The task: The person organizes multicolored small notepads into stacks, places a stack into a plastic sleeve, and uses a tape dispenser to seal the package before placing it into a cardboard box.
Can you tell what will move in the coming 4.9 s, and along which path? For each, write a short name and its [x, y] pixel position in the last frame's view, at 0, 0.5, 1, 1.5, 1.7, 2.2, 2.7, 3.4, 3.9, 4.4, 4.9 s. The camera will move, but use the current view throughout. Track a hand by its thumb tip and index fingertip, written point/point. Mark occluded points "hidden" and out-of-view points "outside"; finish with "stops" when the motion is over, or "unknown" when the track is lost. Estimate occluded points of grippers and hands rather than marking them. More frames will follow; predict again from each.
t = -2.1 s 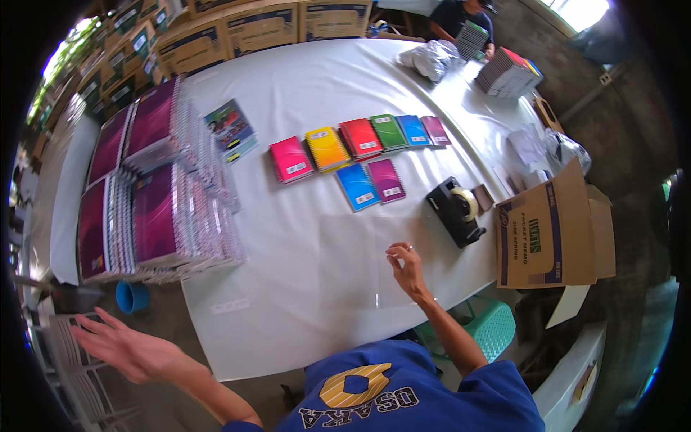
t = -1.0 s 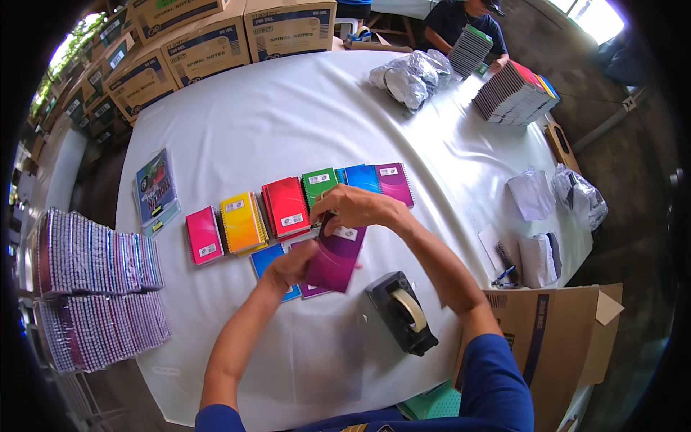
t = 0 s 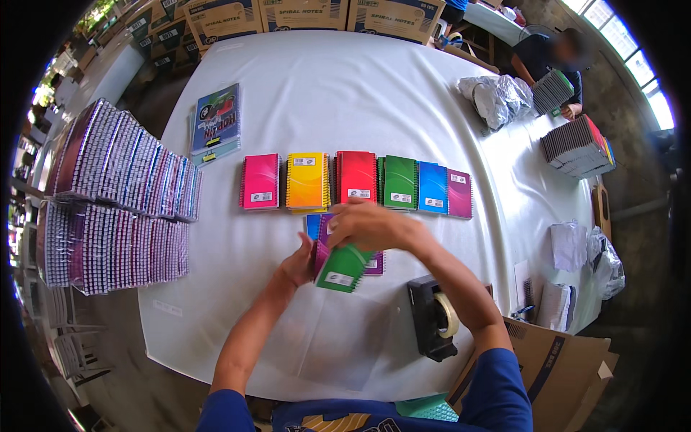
green notepad: [344, 267] [310, 244] [310, 242] [301, 246] [295, 276] [301, 243] hidden hidden hidden hidden hidden
red notepad: [357, 176] [353, 178] [343, 177] [343, 190] [315, 274] [276, 259] [265, 263] [251, 268] hidden hidden hidden
yellow notepad: [307, 180] [307, 180] [307, 180] [307, 180] [307, 180] [317, 172] [271, 267] [278, 295] hidden hidden hidden
pink notepad: [261, 180] [261, 180] [261, 180] [261, 180] [261, 180] [261, 180] [261, 180] [242, 244] [273, 273] [293, 245] hidden
green notepad: [399, 183] [399, 183] [399, 183] [399, 183] [399, 183] [399, 183] [399, 183] [399, 183] [399, 183] [411, 183] [289, 247]
left hand: [308, 231]/[339, 235] [299, 236]/[313, 230] [296, 232]/[312, 230] [277, 232]/[302, 230] [277, 236]/[307, 231] [253, 244]/[274, 235] [241, 250]/[270, 240] [245, 258]/[277, 253] [259, 265]/[278, 252] [276, 236]/[292, 227] [284, 240]/[301, 228]
right hand: [346, 249]/[330, 248] [362, 180]/[377, 174] [338, 186]/[359, 188] [365, 179]/[365, 177] [299, 254]/[284, 255] [327, 181]/[342, 179] [241, 232]/[236, 227] [247, 217]/[232, 216] [347, 180]/[369, 174] [417, 181]/[439, 181] [332, 225]/[333, 219]

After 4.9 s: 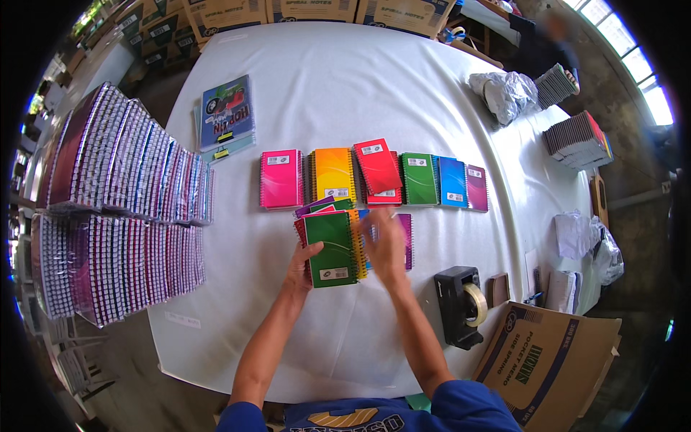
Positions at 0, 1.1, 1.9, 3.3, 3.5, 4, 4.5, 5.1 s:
red notepad: [377, 166] [303, 244] hidden hidden hidden hidden hidden hidden
yellow notepad: [333, 174] [346, 172] [275, 253] hidden hidden hidden hidden hidden
pink notepad: [281, 178] [281, 178] [297, 168] [382, 298] hidden hidden hidden hidden
blue notepad: [360, 240] [360, 240] [360, 240] [377, 333] hidden hidden hidden hidden
stack of multicolored notepads: hidden hidden hidden [371, 307] [364, 321] [352, 328] [356, 323] [358, 330]
left hand: [316, 240]/[328, 225] [280, 239]/[296, 225] [248, 253]/[263, 236] [357, 327]/[364, 278] [352, 360]/[343, 291] [352, 354]/[333, 293] [347, 347]/[340, 298] [358, 334]/[367, 278]
right hand: [365, 223]/[368, 217] [360, 173]/[375, 169] [306, 172]/[321, 171] [383, 322]/[392, 283] [370, 351]/[388, 307] [346, 348]/[370, 315] [347, 343]/[376, 309] [347, 346]/[370, 312]

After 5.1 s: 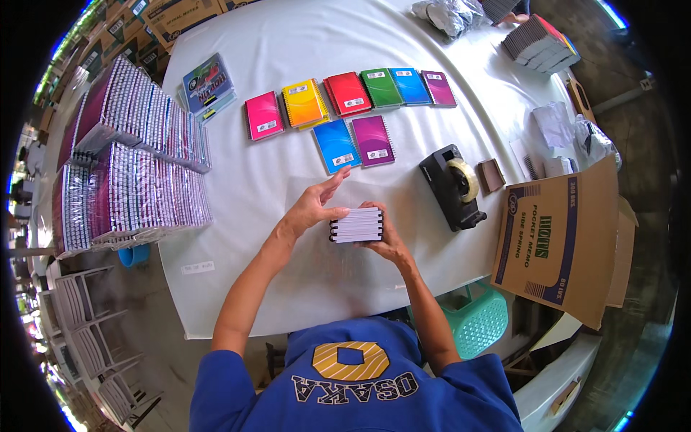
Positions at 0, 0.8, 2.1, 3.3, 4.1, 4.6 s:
stack of multicolored notepads: [356, 225] [355, 225] [348, 230] stops
clear plastic wrapping sheet: [345, 246] [345, 246] [345, 246] [374, 217] [347, 218] [349, 220]
left hand: [350, 212]/[347, 163] [352, 231]/[355, 171] [338, 224]/[330, 208] [316, 250]/[315, 229] [344, 231]/[325, 203] [349, 235]/[324, 204]
right hand: [352, 248]/[363, 205] [352, 247]/[363, 205] [346, 225]/[364, 228] [413, 246]/[417, 244] [352, 255]/[350, 253] [357, 244]/[366, 235]

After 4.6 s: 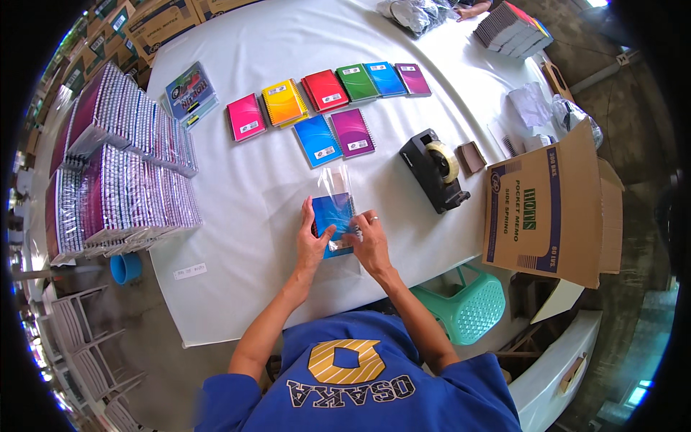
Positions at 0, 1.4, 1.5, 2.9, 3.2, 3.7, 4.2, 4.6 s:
clear plastic wrapping sheet: [335, 212] [320, 214] [321, 214] [321, 218] [316, 216] [315, 219] [310, 221] [322, 219]
left hand: [337, 225]/[310, 197] [332, 232]/[303, 202] [332, 231]/[303, 202] [329, 225]/[306, 201] [298, 230]/[270, 208] [289, 233]/[283, 218] [331, 280]/[340, 260] [296, 185]/[318, 162]
right hand: [345, 233]/[353, 224] [353, 196]/[348, 191] [352, 216]/[346, 211] [352, 238]/[339, 235] [345, 244]/[334, 240] [348, 246]/[334, 240] [326, 246]/[332, 245] [330, 248]/[333, 248]

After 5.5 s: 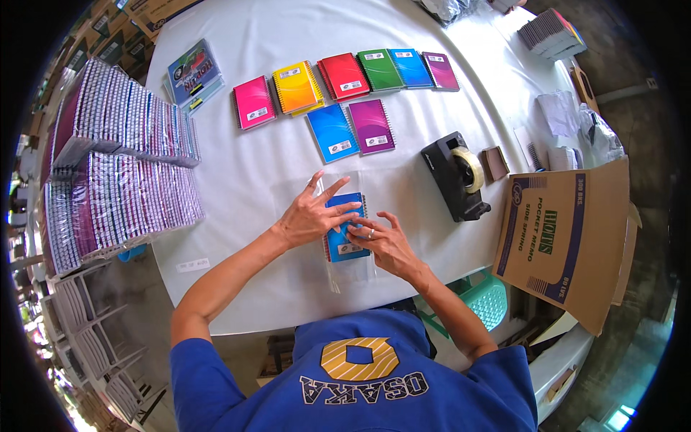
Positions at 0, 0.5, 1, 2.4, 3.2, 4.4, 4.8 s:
left hand: [338, 224]/[356, 216] [336, 217]/[372, 175] [332, 215]/[376, 174] [331, 182]/[344, 155] [334, 258]/[324, 208] [343, 239]/[341, 204] [340, 249]/[347, 220]
right hand: [373, 244]/[350, 236] [411, 226]/[404, 219] [480, 200]/[475, 202] [347, 233]/[371, 210] [350, 255]/[364, 209] [356, 234]/[358, 217] [358, 234]/[351, 229]

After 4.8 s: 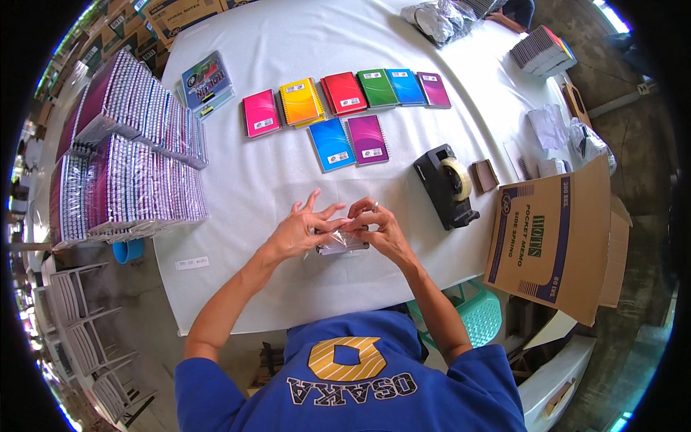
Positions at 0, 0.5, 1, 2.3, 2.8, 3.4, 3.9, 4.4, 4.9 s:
stack of multicolored notepads: [342, 237] [343, 236] [340, 236] [341, 234] [325, 231] [333, 233] [331, 236] [334, 231] [335, 230]
clear plastic wrapping sheet: [342, 234] [343, 236] [340, 236] [341, 234] [321, 234] [333, 233] [331, 236] [337, 232] [338, 229]
left hand: [334, 249]/[342, 223] [322, 256]/[343, 227] [319, 255]/[343, 227] [317, 209]/[311, 171] [321, 272]/[293, 211] [328, 243]/[326, 203] [317, 261]/[323, 238] [319, 260]/[329, 236] [322, 257]/[332, 236]
right hand: [351, 235]/[345, 229] [454, 208]/[458, 198] [482, 220]/[476, 223] [313, 267]/[318, 258] [345, 246]/[330, 207] [373, 249]/[354, 233] [346, 261]/[350, 254] [366, 241]/[361, 217] [375, 229]/[374, 211]

